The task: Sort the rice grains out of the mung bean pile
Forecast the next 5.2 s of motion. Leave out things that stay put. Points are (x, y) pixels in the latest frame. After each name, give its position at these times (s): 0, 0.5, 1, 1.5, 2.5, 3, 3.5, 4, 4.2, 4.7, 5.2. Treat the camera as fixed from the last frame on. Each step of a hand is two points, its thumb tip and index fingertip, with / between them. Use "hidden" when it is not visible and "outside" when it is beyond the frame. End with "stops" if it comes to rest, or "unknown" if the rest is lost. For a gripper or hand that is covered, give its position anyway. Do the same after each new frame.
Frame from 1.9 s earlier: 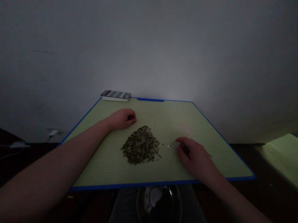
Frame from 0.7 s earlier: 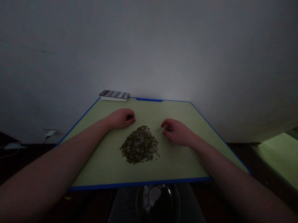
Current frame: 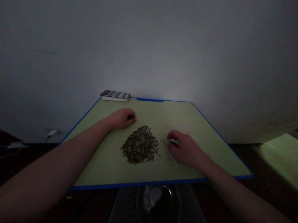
clear plastic scraper: (170, 149) (171, 147) (176, 135) (168, 144) (167, 149) (166, 145) (166, 147) (168, 151) (167, 150) (164, 148) (164, 146)
right hand: (171, 143)/(168, 141) (171, 141)/(167, 138) (177, 133)/(172, 127) (172, 140)/(163, 140) (172, 145)/(162, 145) (171, 142)/(162, 143) (169, 143)/(160, 145) (172, 148)/(164, 151) (172, 147)/(162, 148) (169, 146)/(159, 145) (169, 144)/(161, 143)

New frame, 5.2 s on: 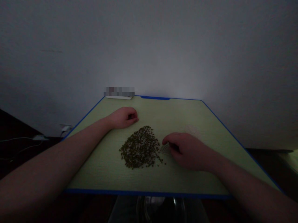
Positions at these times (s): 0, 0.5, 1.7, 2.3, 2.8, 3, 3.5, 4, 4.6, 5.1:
right hand: (173, 149)/(163, 147) (173, 151)/(161, 151) (176, 154)/(164, 154) (174, 152)/(162, 151) (173, 149)/(162, 147) (172, 151)/(161, 149) (171, 150)/(161, 146) (170, 151)/(161, 148) (174, 149)/(166, 146) (171, 149)/(163, 147)

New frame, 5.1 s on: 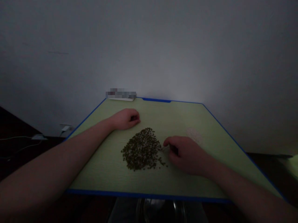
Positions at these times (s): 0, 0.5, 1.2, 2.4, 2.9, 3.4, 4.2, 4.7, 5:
clear plastic scraper: (168, 152) (170, 149) (168, 149) (170, 147) (167, 150) (166, 149) (168, 149) (170, 146) (169, 145)
right hand: (173, 152)/(164, 149) (175, 147)/(167, 144) (174, 148)/(164, 146) (176, 147)/(168, 144) (173, 150)/(164, 148) (171, 149)/(161, 146) (174, 150)/(166, 147) (176, 146)/(167, 142) (176, 145)/(168, 141)

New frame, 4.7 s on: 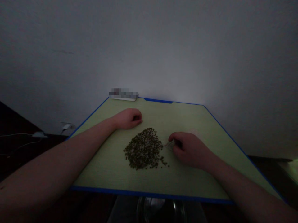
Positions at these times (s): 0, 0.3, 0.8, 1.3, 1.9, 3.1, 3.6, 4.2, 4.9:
clear plastic scraper: (171, 146) (171, 146) (171, 145) (173, 148) (173, 148) (169, 148) (168, 151) (168, 155) (167, 157)
right hand: (177, 146)/(169, 143) (177, 145)/(170, 141) (176, 143)/(168, 139) (179, 147)/(169, 145) (179, 149)/(172, 147) (174, 148)/(164, 145) (174, 150)/(163, 148) (173, 154)/(161, 152) (174, 157)/(162, 156)

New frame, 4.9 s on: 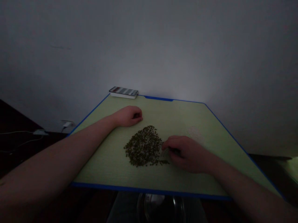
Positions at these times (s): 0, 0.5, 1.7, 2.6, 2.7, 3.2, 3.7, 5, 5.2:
clear plastic scraper: (167, 154) (167, 156) (165, 162) (168, 158) (166, 159) (168, 155) (165, 159) (169, 148) (167, 148)
small cluster of mung beans: (164, 162) (164, 163) (164, 168) stops
right hand: (174, 155)/(163, 153) (173, 156)/(162, 155) (173, 161)/(161, 160) (175, 159)/(166, 157) (174, 160)/(164, 157) (176, 156)/(166, 153) (172, 158)/(162, 156) (175, 149)/(166, 147) (173, 149)/(164, 147)

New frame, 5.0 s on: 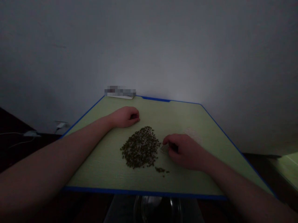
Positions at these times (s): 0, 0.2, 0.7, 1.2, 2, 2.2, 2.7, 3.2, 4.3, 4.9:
clear plastic scraper: (166, 149) (164, 149) (166, 146) (167, 144) (173, 138) (180, 135) (172, 137) (189, 133) (167, 142) (167, 143)
right hand: (172, 150)/(163, 148) (170, 150)/(161, 148) (172, 147)/(164, 144) (172, 143)/(165, 141) (176, 137)/(171, 134) (181, 132)/(176, 129) (171, 134)/(170, 131) (189, 131)/(187, 128) (172, 140)/(163, 137) (173, 142)/(164, 139)

